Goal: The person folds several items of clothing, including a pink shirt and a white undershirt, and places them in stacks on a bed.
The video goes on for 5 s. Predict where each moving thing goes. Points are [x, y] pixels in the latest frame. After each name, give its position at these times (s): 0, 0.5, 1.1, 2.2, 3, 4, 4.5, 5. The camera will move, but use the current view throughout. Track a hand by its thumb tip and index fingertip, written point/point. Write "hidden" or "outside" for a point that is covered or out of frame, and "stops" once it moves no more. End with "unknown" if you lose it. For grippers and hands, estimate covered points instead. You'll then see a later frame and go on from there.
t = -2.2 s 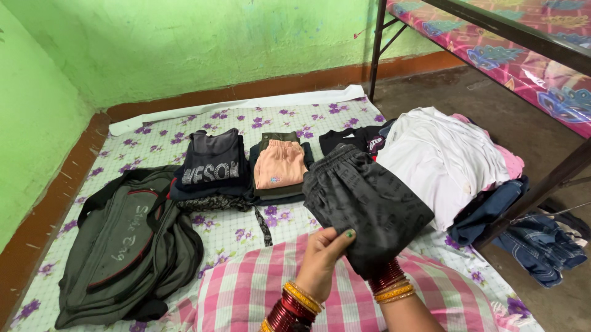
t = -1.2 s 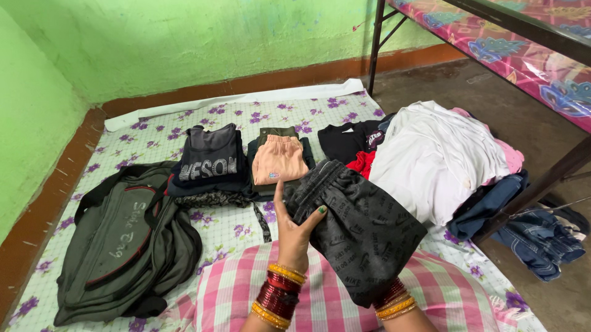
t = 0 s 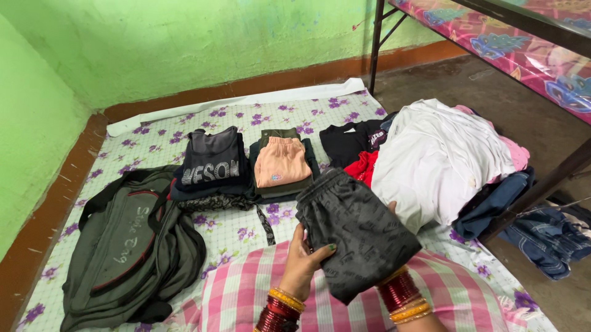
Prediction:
dark grey patterned shorts: [356, 232] [333, 250] [314, 208] [281, 149] [284, 151] stops
left hand: [333, 247]/[316, 218] [307, 249]/[296, 219] [289, 209]/[285, 182] [272, 170]/[259, 162] [265, 173]/[259, 174] [315, 201]/[314, 179] [328, 234]/[328, 217] [324, 239]/[324, 223]
right hand: [386, 206]/[345, 206] [345, 231]/[339, 225] [325, 192]/[324, 184] [291, 136]/[295, 128] [301, 165]/[310, 164] [375, 191]/[379, 182] [380, 217]/[386, 209] [392, 202]/[392, 202]

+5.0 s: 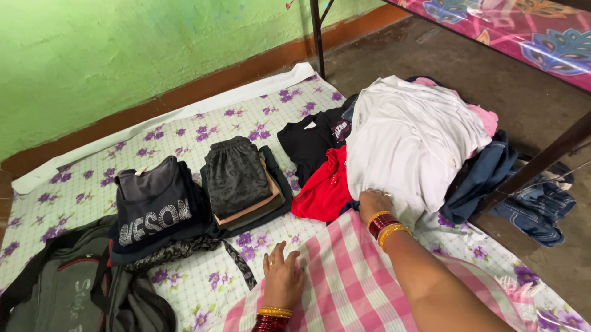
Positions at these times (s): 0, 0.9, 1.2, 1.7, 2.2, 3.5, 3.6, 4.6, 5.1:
white T-shirt: [411, 146] [403, 150] [406, 147] [402, 149] [404, 150] [413, 160] [408, 168] [252, 227] [260, 244]
left hand: [301, 271]/[297, 253] [308, 257]/[303, 245] [338, 250]/[334, 235] [367, 236]/[358, 208] [369, 197]/[358, 203] [303, 217]/[308, 211] [311, 233]/[317, 236] outside outside
right hand: [364, 203]/[364, 202] [382, 198]/[382, 200] [376, 207]/[377, 210] [381, 216]/[382, 214] [390, 203]/[388, 204] [364, 204]/[343, 187] [335, 228]/[319, 223] [366, 179]/[347, 159] [373, 215]/[354, 201]

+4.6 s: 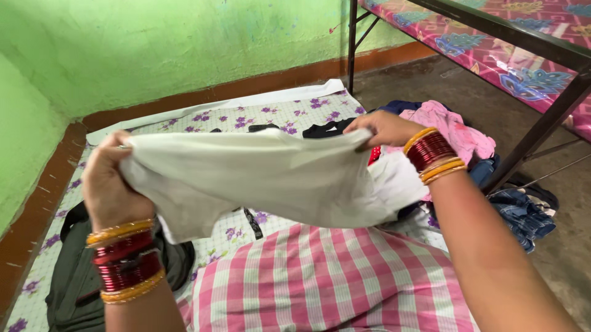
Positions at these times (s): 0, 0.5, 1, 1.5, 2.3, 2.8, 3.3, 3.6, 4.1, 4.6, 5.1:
white T-shirt: [272, 177] [276, 190] [301, 196] [295, 193] [293, 169] [303, 173] [296, 176] [294, 177] [301, 163] [291, 117] [279, 109]
left hand: [124, 150]/[131, 147] [122, 141]/[123, 142] [215, 182]/[209, 185] [197, 189]/[199, 182] [165, 129]/[163, 126] [198, 154]/[198, 138] [202, 150]/[204, 142] [206, 147]/[208, 140] [215, 132]/[220, 123] [173, 38]/[175, 38] outside
right hand: [361, 151]/[350, 136] [361, 177]/[351, 169] [372, 131]/[365, 127] [371, 126]/[366, 122] [383, 108]/[373, 100] [380, 106]/[372, 103] [371, 93]/[366, 93] [366, 109]/[365, 102] [368, 85]/[358, 83] [368, 10]/[371, 12] outside

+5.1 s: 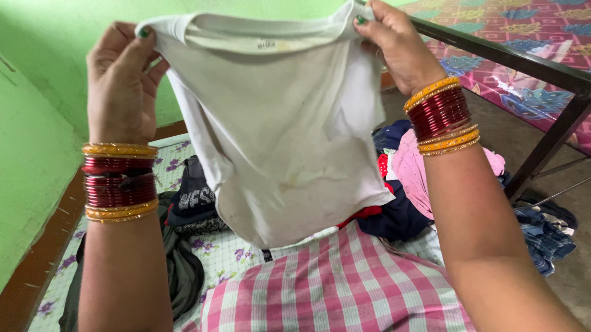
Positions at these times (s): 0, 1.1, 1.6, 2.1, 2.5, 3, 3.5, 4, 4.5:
white T-shirt: [284, 134] [276, 144] [264, 153] [272, 162] [287, 175] [281, 154] [284, 134] [286, 131] [307, 135]
left hand: [151, 31]/[151, 35] [155, 59]/[153, 65] [140, 70]/[140, 76] [199, 68]/[198, 75] [247, 71]/[249, 70] [255, 119]/[257, 106] [256, 168]/[259, 158] [265, 225]/[288, 242] [264, 227]/[292, 212]
right hand: [358, 24]/[346, 15] [337, 61]/[333, 55] [336, 45]/[321, 54] [303, 58]/[303, 41] [262, 92]/[251, 91] [244, 58]/[246, 58] [262, 7]/[258, 13] [266, 3]/[263, 9] [307, 61]/[308, 39]

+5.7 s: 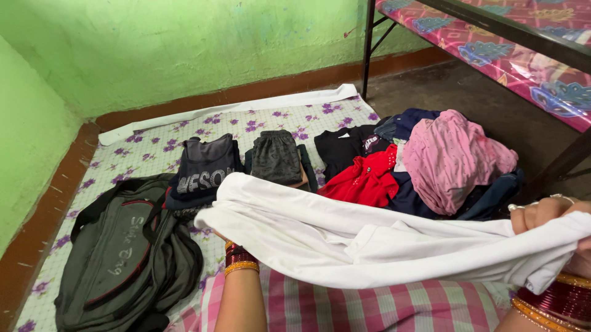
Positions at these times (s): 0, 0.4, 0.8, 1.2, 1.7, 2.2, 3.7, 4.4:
white T-shirt: [379, 244] [359, 254] [342, 256] [345, 213] [337, 205] [321, 238] [302, 235] [300, 237]
left hand: [215, 206]/[236, 187] [205, 207]/[220, 187] [215, 197]/[231, 176] [280, 204]/[287, 190] [309, 213]/[333, 205] [296, 217]/[317, 201] [273, 211]/[296, 201] [269, 211]/[294, 201]
right hand: [579, 236]/[560, 240] [547, 248]/[526, 250] [497, 223]/[485, 222] [356, 127]/[349, 120] [280, 79]/[282, 84] [317, 159]/[318, 149] [352, 180]/[343, 184] [341, 189]/[331, 190]

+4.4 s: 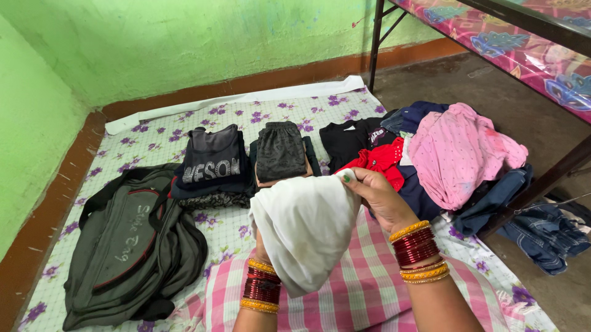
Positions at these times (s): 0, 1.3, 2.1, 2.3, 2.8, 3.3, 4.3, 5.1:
white T-shirt: [305, 226] [309, 209] [312, 204] [321, 211] [315, 206] [299, 199] [337, 212] [351, 214]
left hand: [274, 200]/[299, 190] [258, 190]/[268, 186] [263, 199]/[274, 189] [283, 207]/[295, 197] [278, 191]/[299, 185] [239, 187]/[265, 177] [372, 284]/[373, 238] [405, 272]/[394, 239]
right hand: [346, 179]/[336, 180] [358, 177]/[356, 179] [363, 172]/[353, 171] [356, 173]/[347, 167] [369, 165]/[355, 166] [371, 189]/[368, 189] [367, 205]/[338, 205] [370, 209]/[339, 209]

